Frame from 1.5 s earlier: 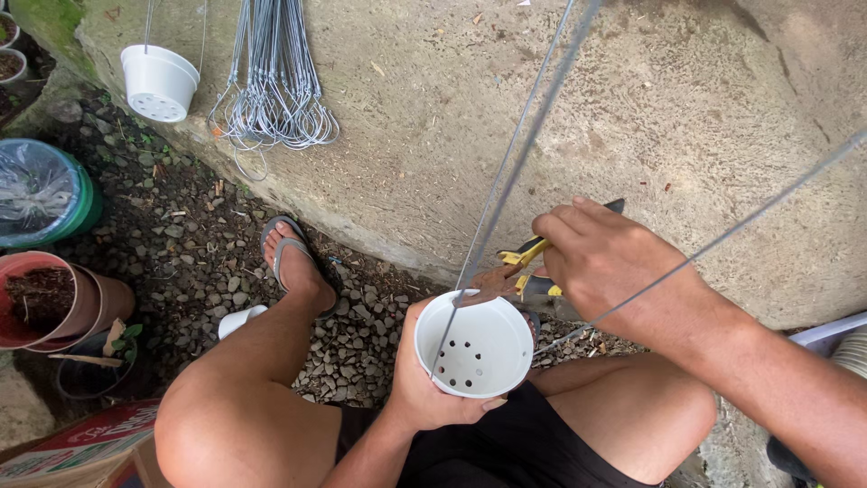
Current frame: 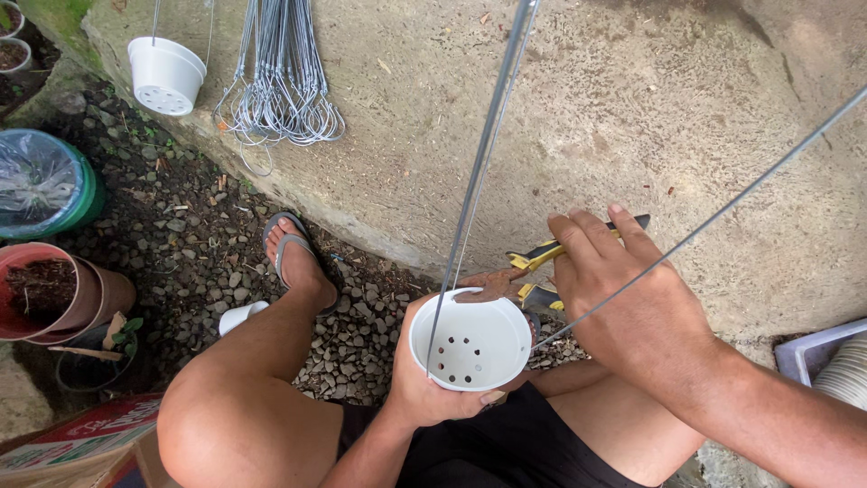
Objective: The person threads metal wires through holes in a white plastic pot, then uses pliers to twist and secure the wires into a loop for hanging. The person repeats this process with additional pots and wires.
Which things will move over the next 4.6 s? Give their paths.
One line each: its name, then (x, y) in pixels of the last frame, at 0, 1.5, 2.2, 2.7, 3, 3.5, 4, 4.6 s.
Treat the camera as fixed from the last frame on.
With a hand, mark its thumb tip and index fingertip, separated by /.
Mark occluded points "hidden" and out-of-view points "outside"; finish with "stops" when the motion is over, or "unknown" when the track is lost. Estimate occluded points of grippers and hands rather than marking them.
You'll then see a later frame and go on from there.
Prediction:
three-strand metal wire hanger: (481, 163) (563, 171) (520, 175) (500, 175) (505, 175) (519, 172) (514, 173) (512, 171)
right hand: (574, 288)/(566, 255) (572, 284)/(561, 254) (568, 286)/(561, 256) (574, 293)/(563, 255) (572, 294)/(559, 255) (547, 283)/(565, 258) (560, 281)/(569, 268) (549, 278)/(571, 269)

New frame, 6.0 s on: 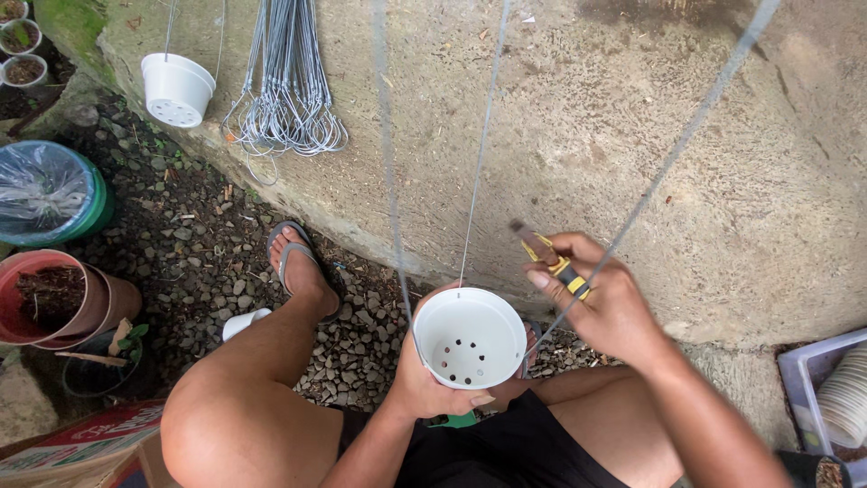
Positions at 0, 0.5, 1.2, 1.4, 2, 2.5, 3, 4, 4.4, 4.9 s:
white plastic pot: (469, 339) (478, 315) (471, 310) (466, 292) (464, 288) (449, 312) (466, 336) (481, 362) stops
yellow and black pliers: (553, 260) (552, 257) (563, 261) (566, 263) (570, 325) (570, 313) (531, 269) (530, 287) (537, 291) (536, 293)
three-strand metal wire hanger: (482, 149) (496, 159) (467, 149) (513, 129) (598, 158) (409, 143) (448, 164) (667, 264) (669, 293) (674, 319)
left hand: (484, 398)/(458, 289) (481, 381)/(460, 274) (429, 340)/(437, 260) (425, 302)/(415, 276) (498, 354)/(420, 252) (462, 363)/(433, 271) (470, 396)/(448, 292) (473, 430)/(464, 320) stops
right hand: (535, 282)/(532, 270) (533, 277)/(498, 276) (528, 281)/(499, 272) (522, 276)/(499, 265) (528, 327)/(511, 296) (532, 318)/(518, 304) (584, 280)/(552, 254) (582, 289)/(569, 266) (568, 299)/(575, 282) (569, 300)/(586, 268)

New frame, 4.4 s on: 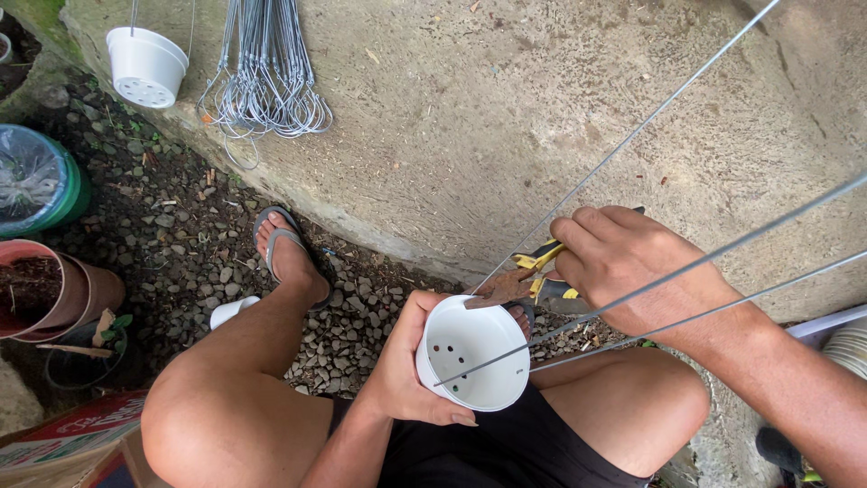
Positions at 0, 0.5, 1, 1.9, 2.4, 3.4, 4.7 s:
three-strand metal wire hanger: (664, 279) (668, 305) (669, 300) (668, 275) (657, 240) (667, 284) (649, 210)
right hand: (561, 286)/(567, 269) (561, 287)/(579, 254) (571, 296)/(589, 272) (558, 295)/(579, 275) (584, 296)/(580, 265) (564, 294)/(574, 276) (590, 282)/(598, 267)

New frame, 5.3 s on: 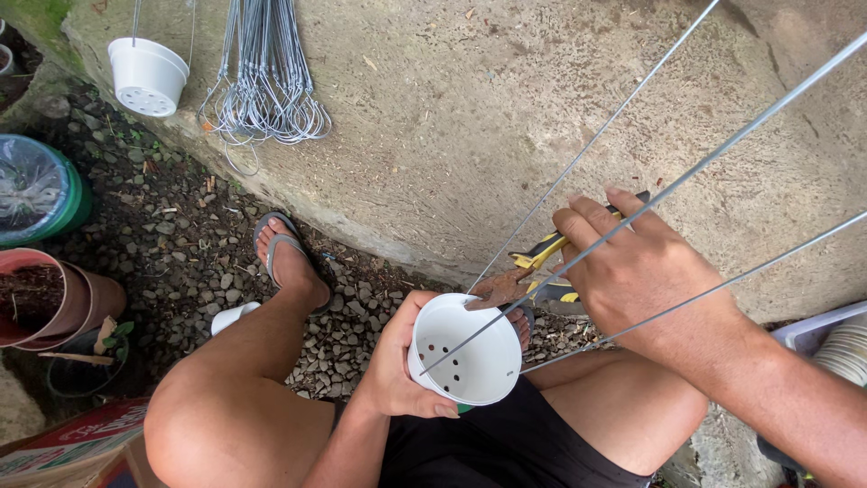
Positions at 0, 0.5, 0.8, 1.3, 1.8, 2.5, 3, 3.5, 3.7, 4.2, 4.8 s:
white plastic pot: (465, 348) (466, 350) (464, 345) (459, 333) (459, 329) (465, 345) (468, 356) stops
yellow and black pliers: (524, 278) (527, 280) (546, 278) (511, 227) (520, 230) (531, 280) (535, 290) (535, 296) stops
three-strand metal wire hanger: (643, 210) (630, 190) (620, 170) (473, 149) (459, 148) (636, 223) (657, 311) (658, 305) (659, 311) (661, 305) (662, 289)
left hand: (448, 408)/(452, 308) (450, 406)/(459, 311) (441, 401)/(453, 299) (434, 376)/(458, 292) (440, 376)/(456, 291) (448, 400)/(462, 303) (465, 414)/(461, 317) (463, 412)/(461, 317) (463, 414)/(463, 320) (461, 408)/(461, 319) (458, 407)/(456, 321)
right hand: (573, 281)/(572, 247) (569, 280)/(564, 246) (589, 309)/(553, 275) (475, 280)/(464, 272) (490, 262)/(473, 268) (588, 288)/(560, 260) (585, 297)/(575, 268) (580, 307)/(579, 290) (570, 305)/(580, 293) (558, 304)/(580, 290) (556, 312)/(579, 294)

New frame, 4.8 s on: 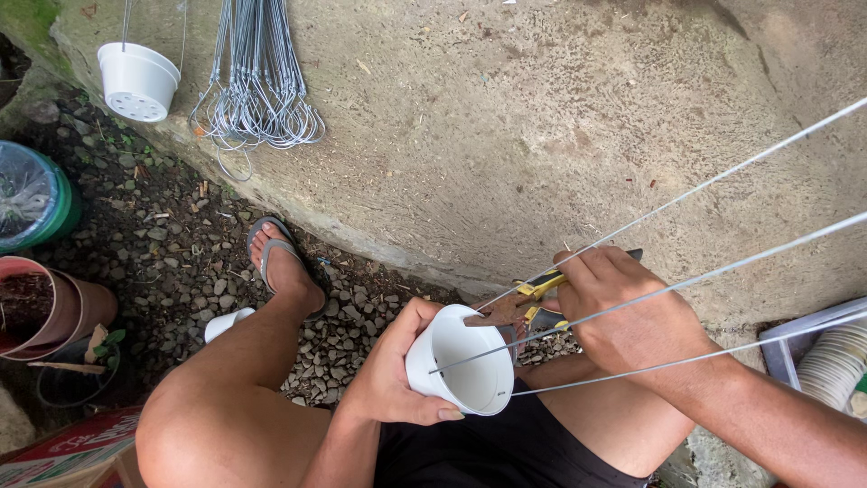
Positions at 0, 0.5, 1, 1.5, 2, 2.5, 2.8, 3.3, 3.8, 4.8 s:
white plastic pot: (461, 359) (461, 358) (460, 360) (461, 365) (458, 349) (464, 319) (456, 277) (428, 288) (421, 304) (460, 347)
yellow and black pliers: (526, 304) (527, 306) (527, 309) (529, 312) (538, 304) (518, 252) (535, 237) (524, 287) (534, 292) (506, 274)
three-strand metal wire hanger: (657, 293) (657, 282) (657, 283) (659, 289) (653, 231) (573, 148) (550, 100) (435, 125) (367, 132) (628, 222)
left hand: (455, 413)/(452, 326) (451, 411)/(452, 327) (448, 411)/(450, 331) (450, 415)/(453, 332) (440, 397)/(448, 312) (443, 370)/(455, 284) (436, 307)/(409, 250) (461, 348)/(397, 252) (442, 355)/(403, 270) (465, 414)/(445, 298)
right hand: (552, 316)/(574, 298) (552, 317)/(572, 297) (551, 318)/(572, 298) (556, 322)/(576, 311) (590, 328)/(563, 297) (513, 275)/(472, 275) (518, 253)/(481, 243) (475, 300)/(471, 280) (497, 308)/(479, 298) (560, 281)/(542, 252)

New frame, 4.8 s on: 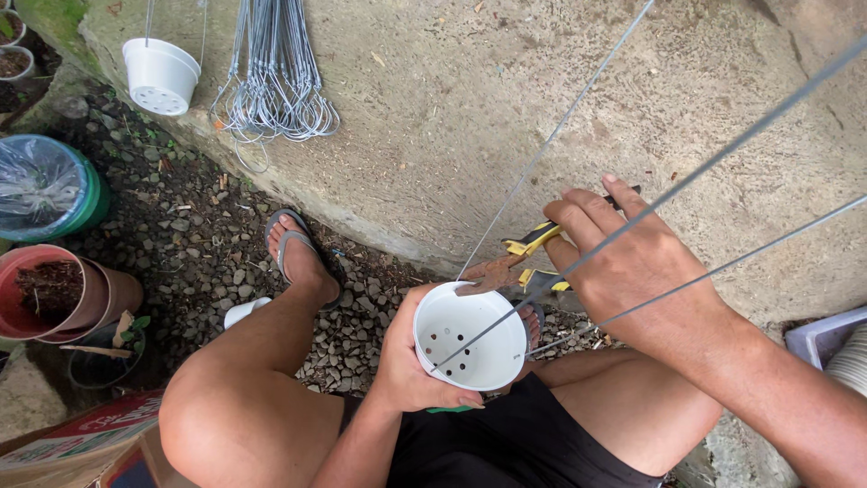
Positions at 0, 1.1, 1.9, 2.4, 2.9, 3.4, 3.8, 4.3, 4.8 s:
white plastic pot: (470, 338) (467, 334) (466, 328) (475, 312) (465, 284) (445, 291) (431, 300) (456, 331) (472, 348)
yellow and black pliers: (518, 264) (516, 265) (514, 263) (530, 238) (538, 248) (537, 294) (531, 328) (539, 251) (519, 271)
three-strand metal wire hanger: (643, 213) (644, 193) (564, 153) (515, 135) (503, 111) (482, 120) (337, 133) (448, 149) (620, 182)
left hand: (475, 403)/(457, 289) (469, 399)/(452, 292) (467, 390)/(450, 289) (471, 376)/(465, 275) (461, 329)/(413, 250) (490, 354)/(400, 251) (471, 352)/(423, 271) (471, 395)/(438, 288) (475, 415)/(455, 300)
right hand: (573, 272)/(554, 242) (564, 273)/(561, 257) (566, 269)/(553, 253) (513, 261)/(499, 260) (508, 259)/(484, 250) (496, 296)/(481, 285) (486, 326)/(476, 299) (563, 273)/(545, 254) (588, 278)/(542, 253)

